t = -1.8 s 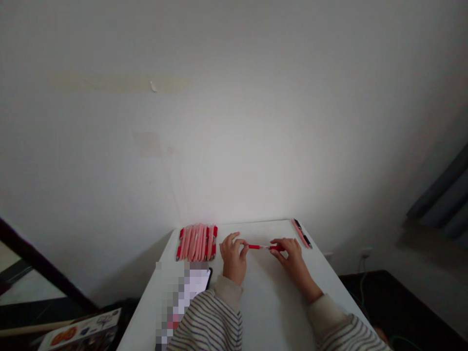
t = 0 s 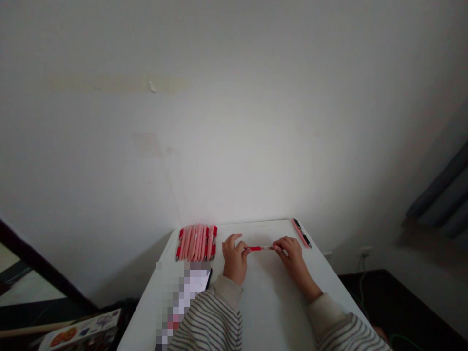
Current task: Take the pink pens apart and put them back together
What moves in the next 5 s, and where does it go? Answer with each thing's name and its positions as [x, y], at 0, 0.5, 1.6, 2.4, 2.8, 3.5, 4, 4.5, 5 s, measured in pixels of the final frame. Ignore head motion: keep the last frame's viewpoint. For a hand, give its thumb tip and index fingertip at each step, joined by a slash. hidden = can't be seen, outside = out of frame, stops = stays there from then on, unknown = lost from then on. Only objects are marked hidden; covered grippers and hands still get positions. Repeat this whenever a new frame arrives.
red pen with clear barrel: [265, 248] [265, 248] [264, 249] [264, 248] [268, 245] [277, 246] [285, 250] stops
left hand: [247, 248]/[248, 249] [246, 247]/[249, 252] [247, 248]/[250, 250] [246, 247]/[248, 245] [252, 251]/[253, 249] [260, 258]/[260, 253] [269, 279]/[268, 259] stops
right hand: [273, 246]/[272, 246] [272, 248]/[271, 247] [272, 249]/[271, 248] [272, 250]/[272, 246] [278, 244]/[279, 237] [289, 237]/[286, 237] [302, 233]/[293, 243] stops

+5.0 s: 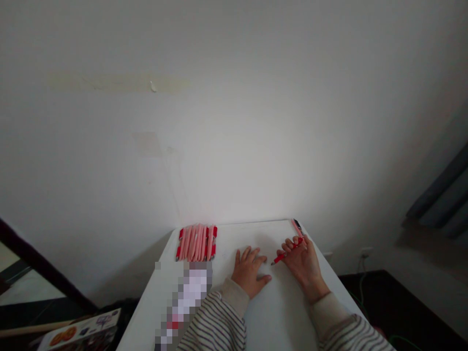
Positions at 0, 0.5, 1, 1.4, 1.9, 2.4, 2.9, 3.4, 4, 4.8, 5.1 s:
red pen with clear barrel: [287, 252] [287, 252] [288, 252] [288, 252] [288, 252] [288, 252] [289, 250] [288, 247] [275, 255] [261, 251] [260, 250]
right hand: [302, 235]/[298, 245] [301, 236]/[299, 245] [301, 237]/[299, 244] [302, 235]/[299, 244] [301, 237]/[300, 245] [301, 237]/[299, 244] [303, 234]/[298, 243] [290, 241]/[292, 231] [269, 256]/[264, 250] [273, 256]/[267, 250] [275, 255]/[268, 251]

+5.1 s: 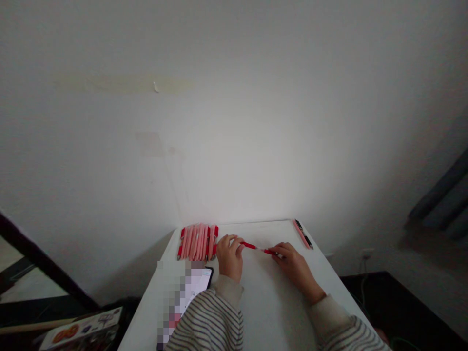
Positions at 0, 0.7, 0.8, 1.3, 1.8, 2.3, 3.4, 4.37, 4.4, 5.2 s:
red pen with clear barrel: [260, 250] [264, 249] [265, 248] [278, 239] [291, 236] [298, 233] [298, 232] [299, 235] stops
left hand: [242, 243]/[244, 241] [245, 244]/[247, 241] [247, 243]/[249, 240] [264, 230]/[263, 225] [281, 227]/[279, 220] [291, 225]/[290, 221] [292, 227]/[291, 223] [272, 230]/[272, 225] [271, 230]/[270, 225] [216, 241]/[216, 238]
right hand: [275, 255]/[268, 251] [279, 253]/[273, 251] [280, 253]/[275, 250] [292, 248]/[288, 245] [303, 245]/[300, 240] [306, 241]/[304, 238] [305, 242]/[306, 243] [282, 239]/[276, 233] [280, 239]/[274, 233] [229, 241]/[223, 238]

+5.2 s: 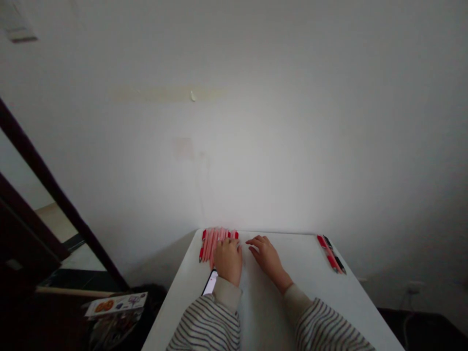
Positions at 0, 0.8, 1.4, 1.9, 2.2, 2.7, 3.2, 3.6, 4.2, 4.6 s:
pink pen: hidden [232, 247] [244, 247] [272, 249] [279, 255] [281, 258] stops
left hand: [239, 246]/[239, 243] [231, 254]/[231, 258] [241, 250]/[240, 250] [266, 250]/[266, 249] [270, 253]/[270, 252] [272, 255]/[274, 254] [269, 257]/[272, 261] [272, 259]/[274, 253] [271, 256]/[272, 258] [268, 256]/[271, 260]
right hand: [252, 247]/[246, 243] [237, 245]/[229, 243] [252, 242]/[246, 239] [282, 249]/[279, 246] [290, 256]/[287, 253] stops

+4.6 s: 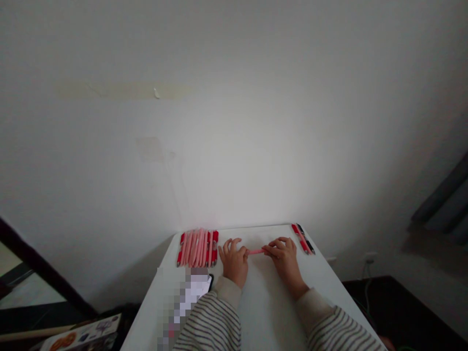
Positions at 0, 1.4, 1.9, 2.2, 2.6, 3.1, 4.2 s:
left hand: [245, 251]/[249, 255] [252, 257]/[251, 254] [250, 251]/[251, 255] [254, 258]/[253, 252] [251, 252]/[252, 255] [253, 258]/[253, 254] [253, 256]/[253, 253]

